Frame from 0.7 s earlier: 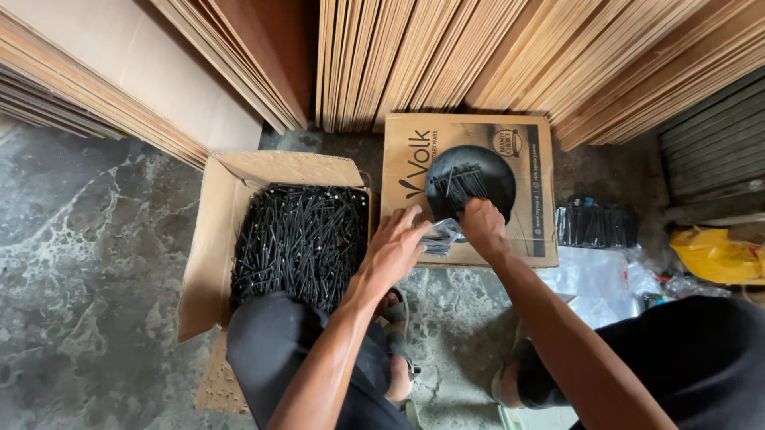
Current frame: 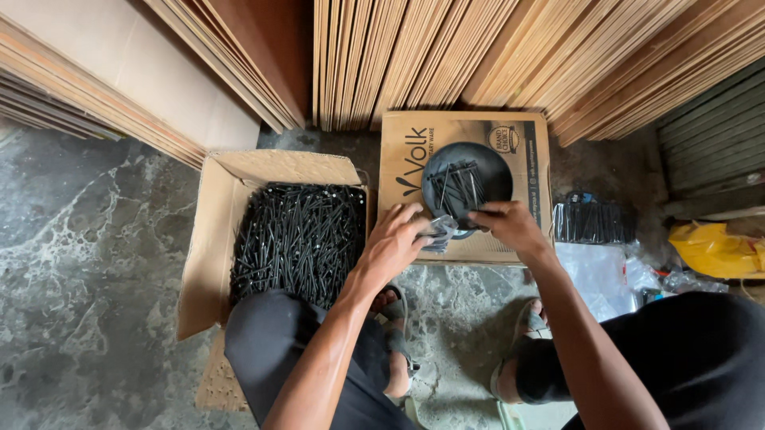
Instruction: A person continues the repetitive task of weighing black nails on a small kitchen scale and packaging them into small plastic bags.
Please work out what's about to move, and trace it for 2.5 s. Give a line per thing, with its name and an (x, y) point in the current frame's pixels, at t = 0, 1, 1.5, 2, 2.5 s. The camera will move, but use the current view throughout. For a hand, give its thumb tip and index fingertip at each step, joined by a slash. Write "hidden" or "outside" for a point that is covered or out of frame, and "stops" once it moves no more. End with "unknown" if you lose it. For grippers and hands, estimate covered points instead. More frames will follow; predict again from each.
small clear plastic bag of nails: (439, 234) (433, 241) (429, 238) (424, 241) (422, 243)
left hand: (426, 239)/(425, 234) (441, 225)/(436, 219) (419, 229)/(415, 225) (401, 237)/(404, 231) (401, 236)/(409, 221)
right hand: (471, 219)/(471, 218) (433, 241)/(433, 228) (439, 231)/(434, 220) (442, 238)/(436, 233) (439, 238)/(447, 245)

